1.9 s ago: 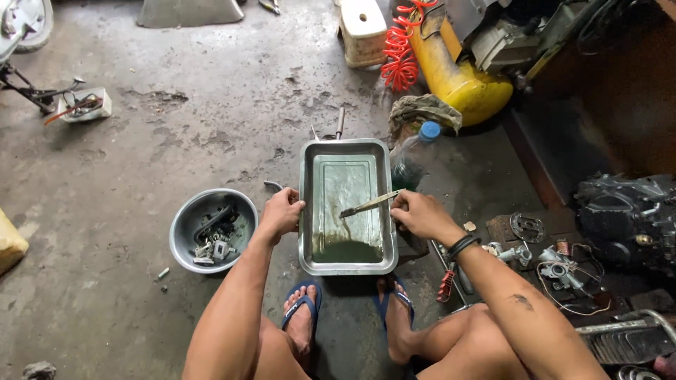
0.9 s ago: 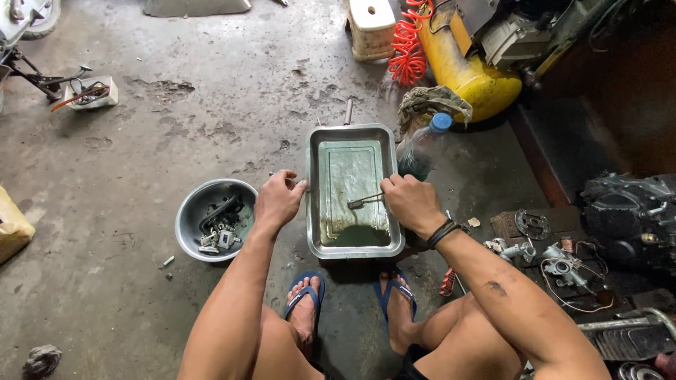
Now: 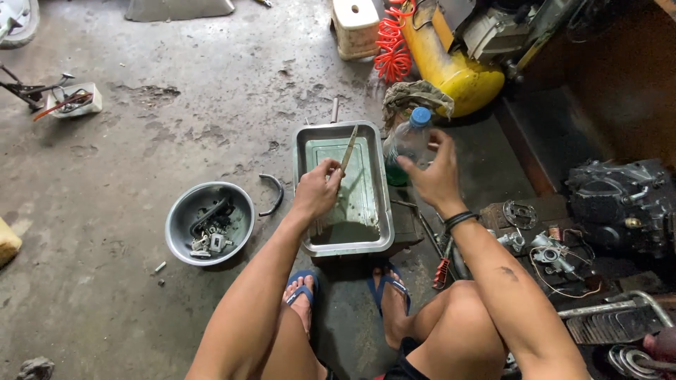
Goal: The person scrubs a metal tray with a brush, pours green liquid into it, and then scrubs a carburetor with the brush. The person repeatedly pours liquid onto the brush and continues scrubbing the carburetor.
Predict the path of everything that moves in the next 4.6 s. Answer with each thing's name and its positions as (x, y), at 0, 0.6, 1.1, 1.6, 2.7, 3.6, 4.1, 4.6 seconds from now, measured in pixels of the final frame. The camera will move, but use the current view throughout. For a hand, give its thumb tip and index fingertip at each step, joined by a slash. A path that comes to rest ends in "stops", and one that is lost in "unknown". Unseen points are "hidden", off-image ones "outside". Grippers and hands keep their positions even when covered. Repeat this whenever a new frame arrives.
small scrubbing brush: (348, 153) (331, 144) (329, 153) (330, 151) (342, 155) (341, 158) (344, 153) (339, 152)
plastic bottle with blue cap: (407, 147) (406, 183) (391, 207) stops
left hand: (344, 174)/(346, 173) (330, 174)/(335, 168) (333, 177)/(337, 174) (338, 176)/(340, 177) (344, 177)/(345, 184) (345, 189)/(343, 185) (341, 184)/(345, 180) (341, 185)/(348, 184)
right hand: (398, 159)/(431, 134) (384, 194)/(401, 158) (392, 219)/(395, 189) (393, 217)/(395, 186) (397, 220)/(399, 192) (395, 223)/(394, 192) (395, 222)/(395, 191) (398, 219)/(397, 186)

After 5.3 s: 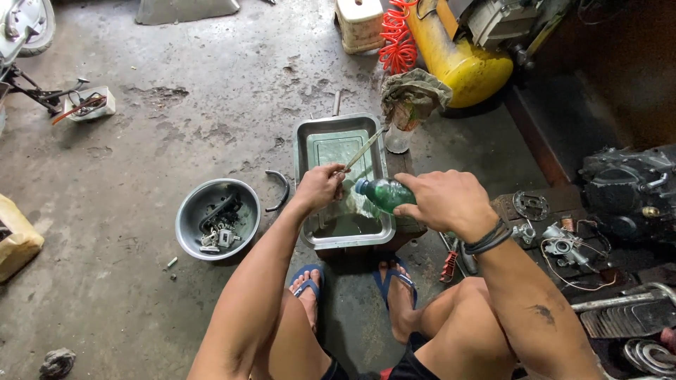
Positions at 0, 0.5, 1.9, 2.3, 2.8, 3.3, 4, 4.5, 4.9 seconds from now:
small scrubbing brush: (361, 152) (353, 147) (361, 159) (363, 166) (366, 171) (358, 163) (361, 168) stops
left hand: (344, 174)/(348, 171) (342, 183)/(343, 174) (347, 167)/(345, 179) (347, 187)/(356, 176) (349, 180)/(350, 179) (343, 182)/(346, 163) (345, 183)/(351, 173) (343, 183)/(345, 184) (349, 181)/(345, 186)

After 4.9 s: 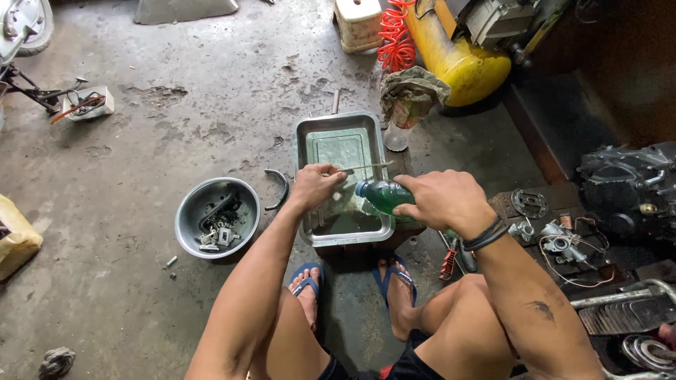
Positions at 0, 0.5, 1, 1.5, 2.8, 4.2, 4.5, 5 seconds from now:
small scrubbing brush: (364, 167) (346, 151) (341, 186) (331, 204) (338, 185) (336, 186) (339, 187) (335, 179)
left hand: (348, 179)/(344, 184) (324, 158)/(321, 167) (329, 152)/(318, 149) (347, 175)/(350, 164) (344, 193)/(353, 178) (347, 190)/(351, 182) (345, 194)/(354, 183) (346, 182)/(347, 173)

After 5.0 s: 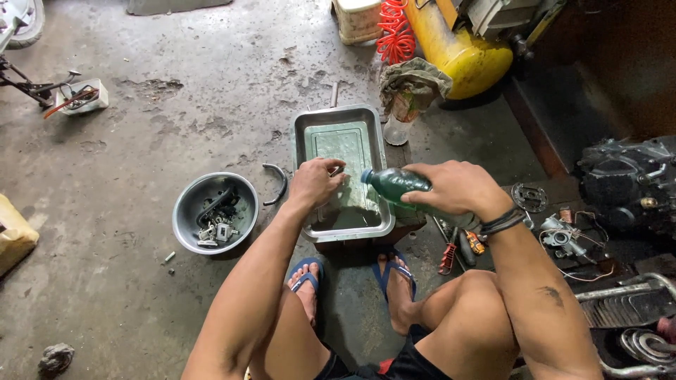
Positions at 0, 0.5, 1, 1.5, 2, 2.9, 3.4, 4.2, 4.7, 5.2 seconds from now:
small scrubbing brush: (334, 173) (336, 169) (339, 165) (347, 147) (404, 147) (518, 214) (492, 226) (522, 143) (392, 100) (367, 101)
plastic bottle with blue cap: (405, 188) (421, 139) (410, 135) stops
grey metal carburetor: hidden hidden (505, 224) (505, 224) (505, 224) (505, 224) (496, 228) (496, 152) (349, 157) (335, 159)
left hand: (345, 176)/(346, 167) (348, 166)/(347, 164) (347, 170)/(344, 159) (353, 146)/(350, 143) (390, 135)/(385, 133) (454, 238)/(460, 222) (474, 243)/(471, 231) (367, 182)/(364, 167) (316, 156)/(330, 145) (315, 147)/(333, 138)
right hand: (405, 193)/(408, 168) (415, 150)/(438, 114) (401, 152)/(427, 117) (439, 132)/(441, 128) (416, 168)/(413, 159) (529, 224)/(530, 219) (509, 231)/(510, 224) (497, 153)/(500, 120) (352, 130)/(349, 95) (333, 132)/(328, 108)

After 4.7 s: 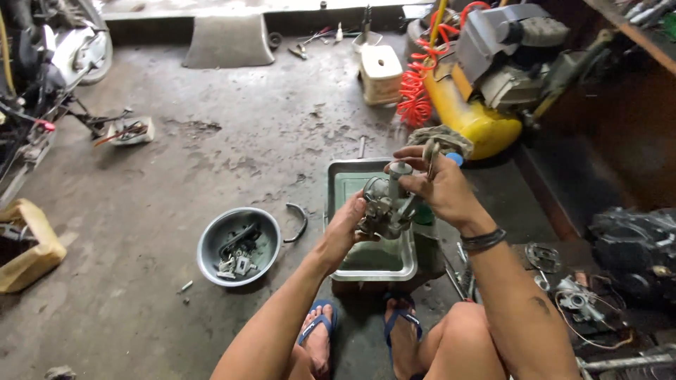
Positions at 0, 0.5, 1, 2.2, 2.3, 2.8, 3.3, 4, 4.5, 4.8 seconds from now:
small scrubbing brush: (432, 160) (408, 158) (400, 159) (384, 259) (385, 258) (388, 257) (383, 263) stops
grey metal carburetor: (387, 204) (373, 204) (348, 193) (349, 188) (350, 189) (353, 199) (349, 196) (349, 193) stops
left hand: (357, 199)/(368, 191) (359, 191)/(370, 185) (320, 173)/(354, 179) (337, 184)/(342, 182) (338, 185)/(343, 184) (336, 189)/(343, 178) (325, 180)/(343, 175) (323, 181)/(336, 181) (329, 173)/(340, 179) (351, 176)/(332, 180)
right hand: (395, 180)/(394, 151) (375, 180)/(372, 160) (419, 167)/(417, 170) (399, 253)/(407, 256) (400, 252)/(409, 255) (404, 251)/(413, 253) (397, 257)/(404, 257) stops

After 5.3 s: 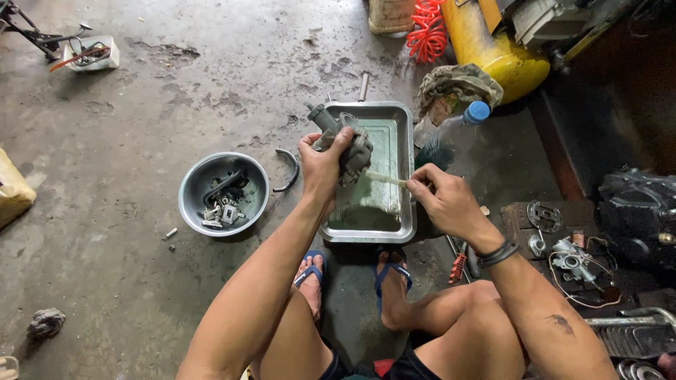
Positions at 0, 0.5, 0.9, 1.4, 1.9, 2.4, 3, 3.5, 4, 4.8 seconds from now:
small scrubbing brush: (387, 179) (375, 168) (373, 166) (378, 170) (368, 169) (371, 165) (371, 164) (379, 203) (375, 193) (368, 176)
left hand: (348, 131)/(321, 136) (363, 130)/(328, 137) (362, 132)/(327, 134) (356, 129)/(322, 131) (361, 134)/(326, 133) (344, 134)/(313, 134) (348, 137)/(315, 137) (348, 130)/(316, 130) (349, 130)/(319, 129) (361, 138)/(324, 134)
right hand: (411, 184)/(410, 184) (396, 174)/(396, 180) (394, 173)/(394, 176) (399, 176)/(397, 179) (387, 171)/(385, 176) (390, 169)/(388, 177) (390, 170)/(390, 175) (395, 194)/(395, 202) (404, 187)/(403, 193) (388, 173)/(394, 176)

